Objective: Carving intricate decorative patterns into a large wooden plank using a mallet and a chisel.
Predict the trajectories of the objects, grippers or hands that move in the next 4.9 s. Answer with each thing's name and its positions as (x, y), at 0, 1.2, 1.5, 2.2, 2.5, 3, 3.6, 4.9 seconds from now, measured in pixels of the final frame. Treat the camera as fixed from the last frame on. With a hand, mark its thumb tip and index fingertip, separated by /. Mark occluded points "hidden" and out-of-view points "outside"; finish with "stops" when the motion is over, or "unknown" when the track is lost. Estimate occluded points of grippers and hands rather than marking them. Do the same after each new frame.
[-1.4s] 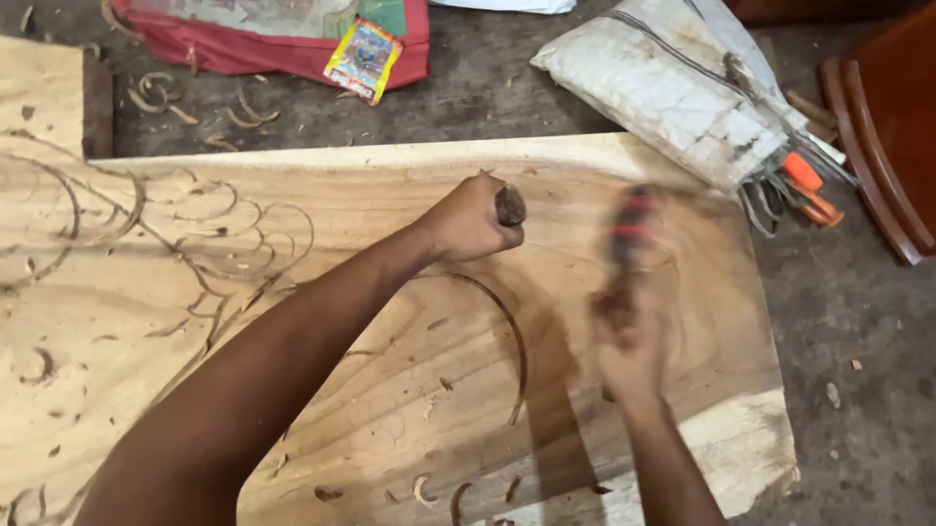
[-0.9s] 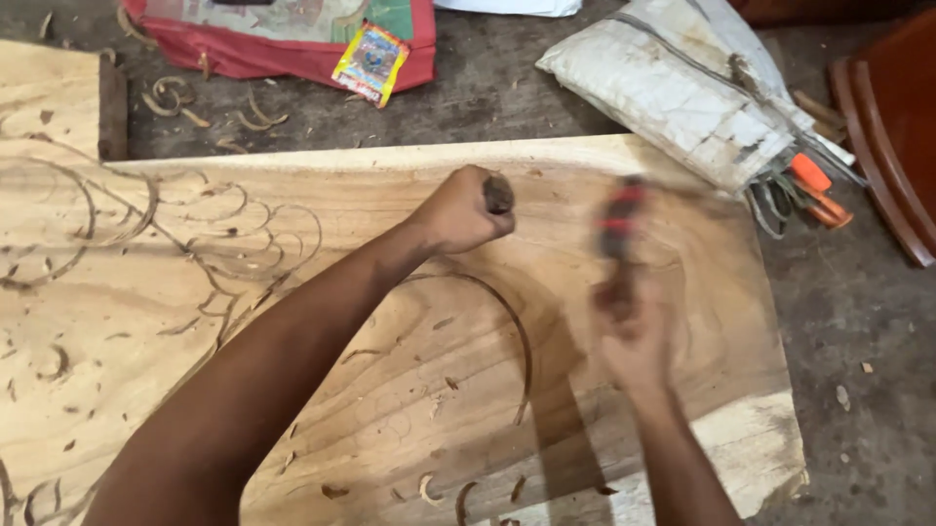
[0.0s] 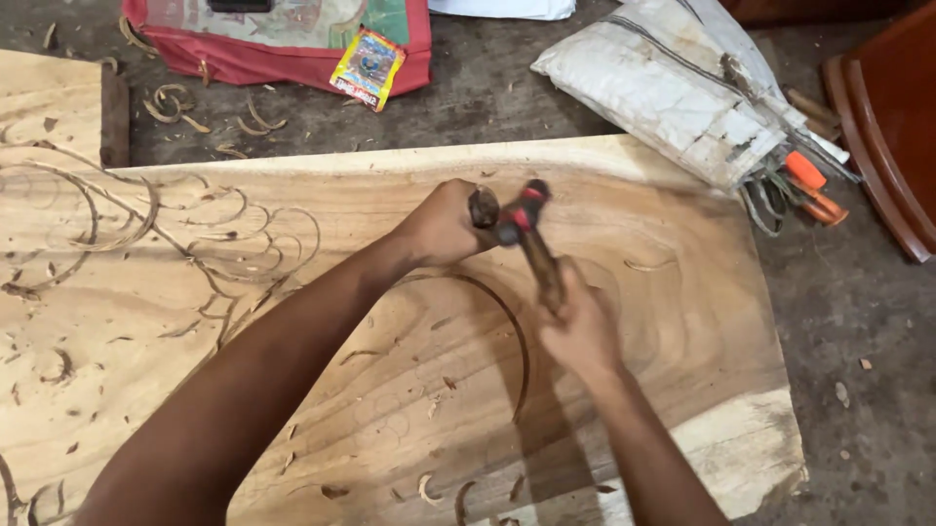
wood-handled metal chisel: (481, 210) (489, 214) (476, 213) (489, 215) (466, 209) (475, 217) (454, 223) (423, 235)
red and black ball-peen hammer with wooden handle: (538, 254) (730, 247) (547, 252) (669, 248) (605, 252) (637, 242) (496, 254) (525, 265)
left hand: (502, 238)/(481, 234) (496, 235)/(484, 235) (485, 236)/(472, 237) (497, 235)/(486, 233) (478, 230)/(468, 231) (483, 236)/(480, 232) (467, 244)/(465, 238) (422, 257)/(414, 249)
right hand: (542, 303)/(548, 283) (638, 249)/(660, 249) (546, 293)/(550, 273) (586, 269)/(601, 258) (556, 288)/(565, 281) (568, 266)/(587, 257) (516, 283)/(528, 266) (510, 299)/(515, 280)

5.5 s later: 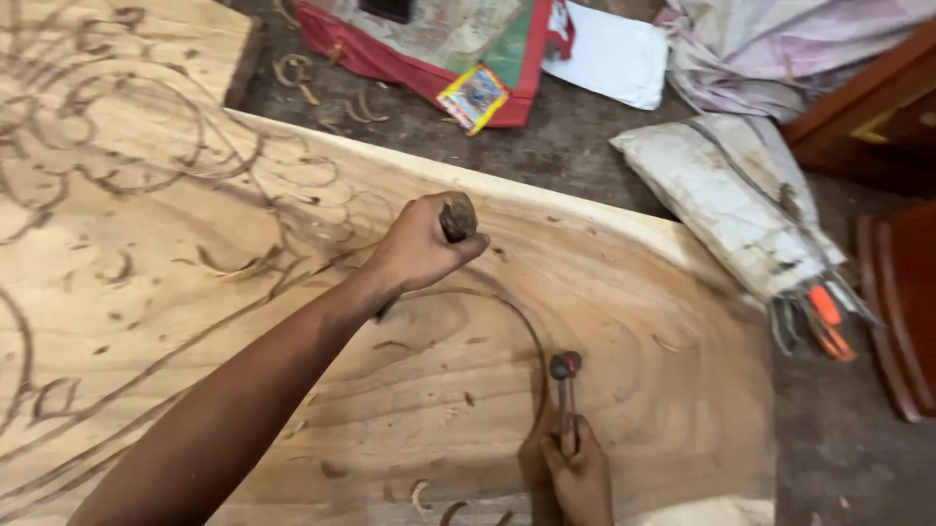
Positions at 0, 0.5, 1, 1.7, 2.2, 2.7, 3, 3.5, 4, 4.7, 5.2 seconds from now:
wood-handled metal chisel: (450, 226) (445, 246) (433, 264) (443, 256) (446, 261) (452, 252) (451, 254) (465, 242) (470, 249) (439, 239) (494, 392)
red and black ball-peen hammer with wooden handle: (567, 409) (570, 413) (661, 314) (416, 217) (448, 219) (430, 168) (457, 195) (466, 144) (487, 199) (605, 319) (656, 485)
left hand: (485, 241)/(462, 239) (439, 189)/(427, 205) (419, 224)/(409, 234) (426, 220)/(422, 225) (432, 219)/(424, 223) (444, 204)/(437, 214) (446, 203)/(438, 209) (461, 194)/(456, 200) (463, 205)/(461, 209) (457, 187)/(445, 195) (557, 442)/(569, 434)
right hand: (547, 438)/(558, 430) (548, 442)/(556, 440) (617, 325)/(629, 314) (453, 234)/(445, 201) (478, 215)/(456, 197) (472, 186)/(462, 152) (500, 198)/(478, 168) (498, 180)/(495, 126) (520, 201)/(503, 178) (600, 341)/(612, 331) (637, 505)/(668, 489)

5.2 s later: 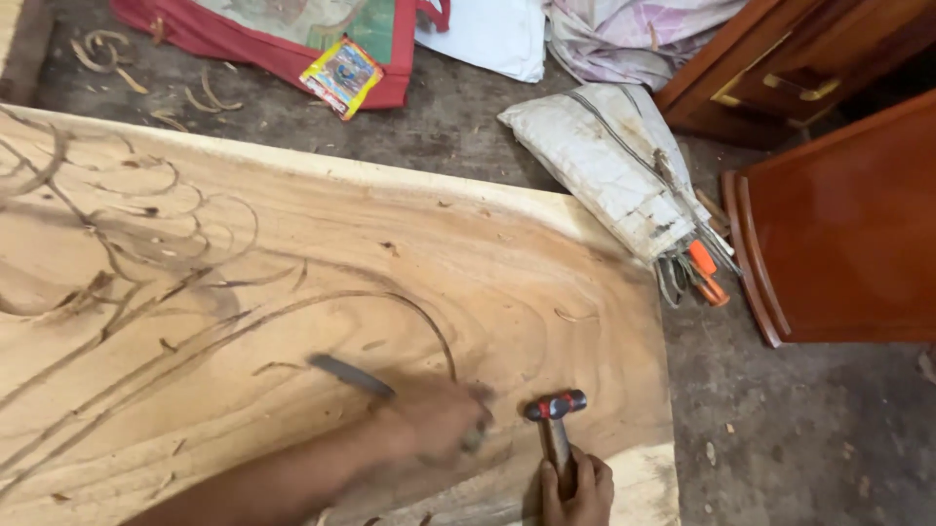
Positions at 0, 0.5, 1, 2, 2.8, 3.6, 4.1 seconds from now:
wood-handled metal chisel: (392, 394) (390, 286) (341, 238) (339, 263) (351, 247) (362, 240) (370, 243)
red and black ball-peen hammer with wooden handle: (560, 446) (563, 449) (563, 446) (625, 357) (329, 136) (288, 121) (326, 60)
left hand: (461, 432)/(472, 420) (399, 287)/(411, 274) (329, 176)/(314, 197) (323, 214)/(309, 231) (344, 198)/(333, 212) (349, 189)/(349, 203) (363, 188)/(358, 198)
right hand: (546, 467)/(570, 446) (551, 466)/(576, 450) (551, 464)/(574, 449) (583, 367)/(588, 359) (372, 172)/(359, 94) (361, 159)/(325, 75) (376, 123)/(358, 44)

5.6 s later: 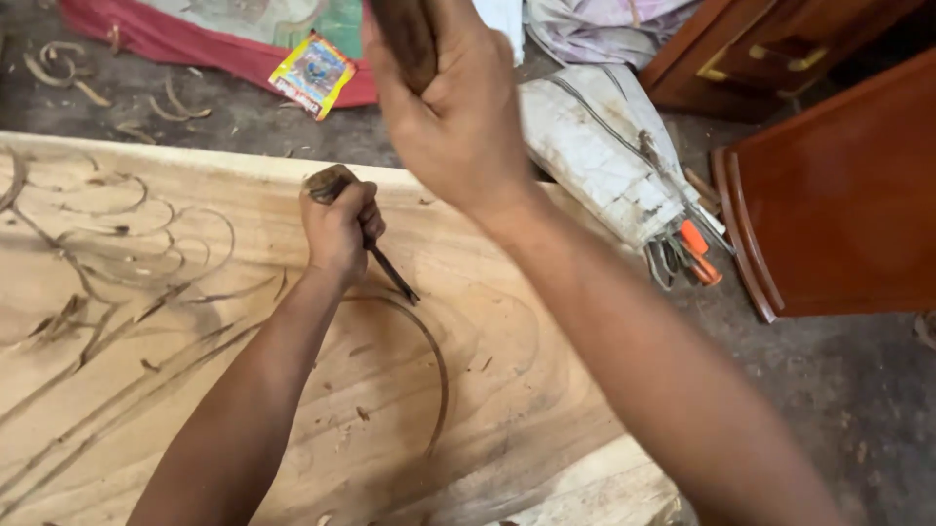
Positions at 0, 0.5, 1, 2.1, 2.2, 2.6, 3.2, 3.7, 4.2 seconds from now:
wood-handled metal chisel: (367, 241) (374, 239) (385, 244) (395, 243) (395, 254) (397, 246) (412, 259) (416, 258) (419, 262)
red and black ball-peen hammer with wooden handle: (407, 37) (431, 31) (472, 38) (414, 143) (427, 192) (428, 190) (451, 190) (458, 194) (472, 193)
left hand: (371, 182)/(356, 194) (378, 183)/(363, 196) (392, 188)/(380, 200) (405, 194)/(391, 204) (402, 199)/(394, 200) (410, 196)/(399, 208) (420, 213)/(421, 212) (426, 212)/(421, 205) (437, 216)/(425, 219)
right hand: (375, 71)/(374, 8) (369, 50)/(378, 33) (405, 47)/(423, 39) (441, 169)/(429, 154) (468, 178)/(444, 156) (479, 203)/(457, 180) (534, 202)/(483, 183) (522, 206)/(492, 191) (521, 204)/(506, 176)

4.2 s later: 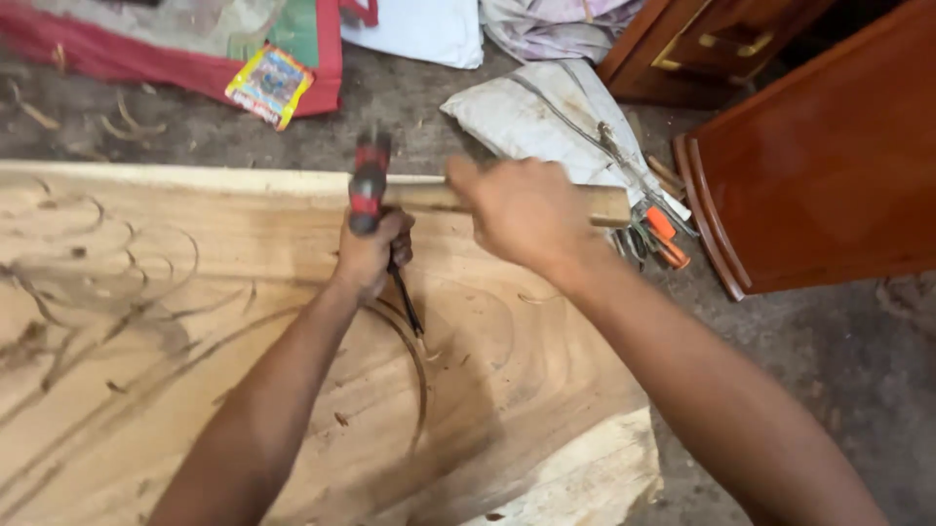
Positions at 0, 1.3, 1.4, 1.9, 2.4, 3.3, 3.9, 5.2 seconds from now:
wood-handled metal chisel: (393, 269) (419, 281) (419, 291) (425, 298) (439, 301) (445, 296) (450, 309) (463, 314)
red and black ball-peen hammer with wooden handle: (439, 197) (514, 162) (471, 239) (486, 246) (499, 247) (522, 222) (521, 258) (631, 219)
left hand: (409, 222)/(396, 225) (443, 237)/(427, 243) (439, 245)/(431, 245) (441, 254)/(438, 246) (457, 258)/(456, 252) (474, 257)/(458, 262) (471, 269)/(470, 258) (494, 278)/(478, 282)
right hand: (487, 206)/(471, 179) (491, 189)/(488, 187) (512, 231)/(488, 216) (540, 244)/(515, 228) (572, 259)/(531, 246) (528, 245)/(527, 239) (557, 276)/(544, 265) (570, 250)/(571, 247)

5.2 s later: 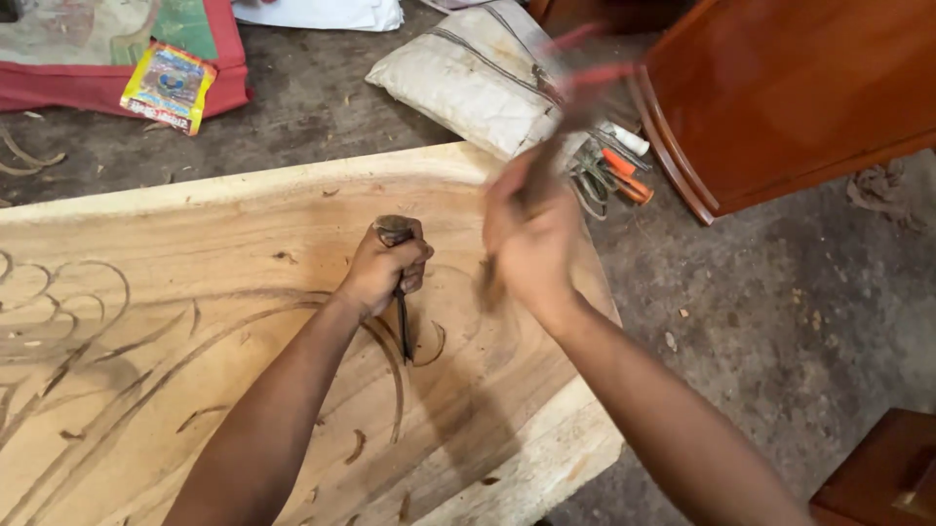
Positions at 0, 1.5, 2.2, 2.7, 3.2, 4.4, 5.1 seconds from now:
wood-handled metal chisel: (399, 292) (416, 299) (419, 306) (420, 313) (419, 346) (431, 336) (437, 335)
red and black ball-peen hammer with wooden handle: (544, 164) (517, 203) (530, 217) (529, 260) (480, 269) (609, 211) (533, 282)
left hand: (427, 248)/(410, 256) (449, 263)/(428, 270) (452, 279)/(442, 280) (463, 280)/(447, 287) (457, 267)/(448, 277) (467, 289)/(458, 298) (474, 299)/(464, 306)
right hand: (487, 208)/(487, 205) (496, 245)/(501, 235) (544, 233)/(552, 236) (542, 276)/(543, 257) (520, 289)/(511, 270) (586, 237)/(593, 223) (542, 290)/(541, 286)

